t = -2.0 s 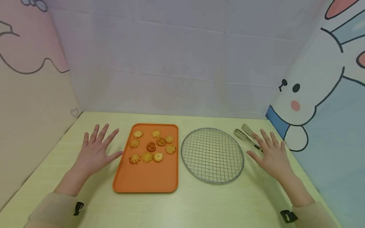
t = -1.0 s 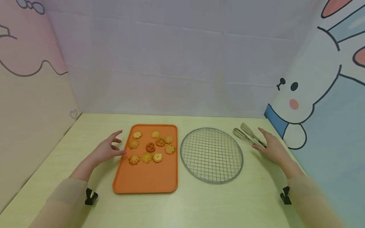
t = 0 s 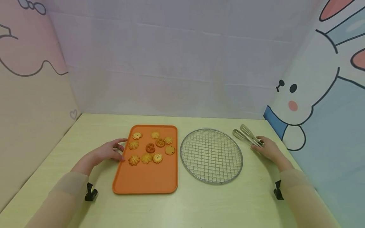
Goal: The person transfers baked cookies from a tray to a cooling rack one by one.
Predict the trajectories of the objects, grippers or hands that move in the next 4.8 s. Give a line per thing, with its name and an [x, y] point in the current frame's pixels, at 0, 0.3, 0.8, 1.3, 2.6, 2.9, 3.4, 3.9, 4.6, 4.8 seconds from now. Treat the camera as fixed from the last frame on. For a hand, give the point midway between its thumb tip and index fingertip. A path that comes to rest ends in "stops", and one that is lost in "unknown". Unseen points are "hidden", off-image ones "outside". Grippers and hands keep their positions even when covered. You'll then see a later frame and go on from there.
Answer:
metal tongs: [254, 141] [254, 140] [254, 141] [254, 138] [245, 125] [237, 126] [219, 132] [203, 143] [186, 152] [184, 153]
right hand: [253, 142] [253, 143] [254, 143] [253, 140] [242, 126] [234, 126] [216, 133] [199, 144] [183, 153] [181, 154]

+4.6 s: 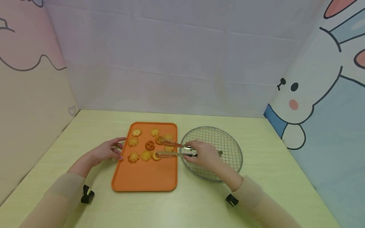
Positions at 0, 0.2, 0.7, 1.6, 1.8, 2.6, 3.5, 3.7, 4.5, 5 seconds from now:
metal tongs: [186, 151] [184, 151] [181, 152] [179, 152] [179, 152] [180, 151] [188, 148] [193, 145] [215, 137] [223, 136]
pale ring-shaped swirl cookie: [156, 156] [156, 156] [156, 156] [156, 156] [156, 155] [156, 155] [162, 149] [166, 146] [188, 134] [197, 132]
right hand: [183, 151] [181, 153] [178, 153] [176, 154] [176, 154] [178, 154] [186, 150] [190, 147] [212, 139] [220, 138]

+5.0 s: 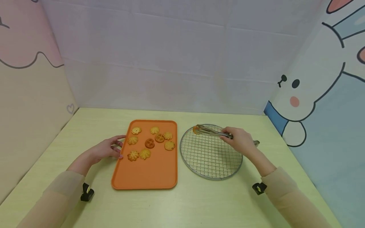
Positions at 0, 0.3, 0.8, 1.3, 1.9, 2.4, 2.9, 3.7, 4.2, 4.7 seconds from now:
metal tongs: [224, 134] [225, 134] [226, 135] [227, 135] [229, 134] [227, 133] [220, 132] [204, 140] [196, 143] [193, 143]
right hand: [220, 136] [222, 136] [222, 137] [224, 137] [226, 135] [223, 134] [217, 133] [201, 140] [193, 145] [190, 143]

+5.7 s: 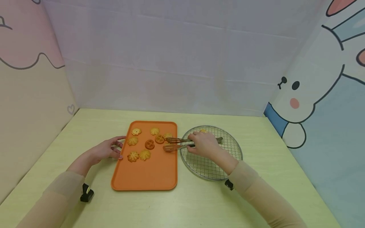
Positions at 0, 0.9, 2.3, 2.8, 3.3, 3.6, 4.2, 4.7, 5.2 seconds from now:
metal tongs: [190, 142] [191, 142] [207, 136] [216, 137] [217, 138] [217, 138] [217, 140] [216, 143] [213, 140]
round golden cookie: [169, 146] [168, 144] [181, 135] [190, 134] [193, 134] [194, 133] [194, 137] [195, 142] [195, 142]
right hand: [187, 144] [188, 143] [203, 138] [212, 139] [214, 140] [214, 139] [213, 142] [213, 144] [209, 141]

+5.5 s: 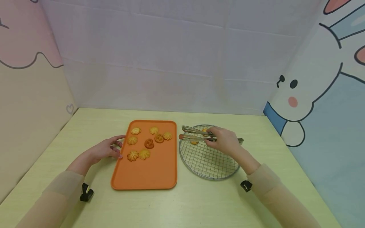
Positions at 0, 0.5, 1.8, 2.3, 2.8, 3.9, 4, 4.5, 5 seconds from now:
metal tongs: [208, 136] [200, 133] [190, 132] [188, 132] [189, 132] [201, 128] [204, 128] [218, 126] [231, 128]
small golden flower-shaped cookie: [168, 136] [168, 136] [168, 136] [168, 136] [167, 135] [175, 130] [177, 128] [191, 123] [203, 123]
right hand: [205, 137] [196, 134] [186, 132] [185, 132] [185, 132] [197, 128] [199, 128] [215, 126] [227, 129]

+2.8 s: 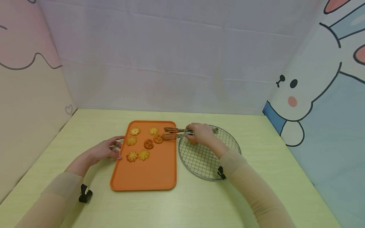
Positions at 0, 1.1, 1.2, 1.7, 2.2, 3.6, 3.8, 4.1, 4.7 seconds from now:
metal tongs: [188, 132] [200, 129] [203, 128] [218, 126] [230, 128] [241, 137] [241, 138] stops
small golden flower-shaped cookie: [167, 136] [174, 130] [176, 129] [190, 124] [202, 123] [216, 131] [217, 132] [217, 133] [217, 136]
right hand: [185, 132] [196, 129] [199, 128] [214, 127] [226, 129] [238, 138] stops

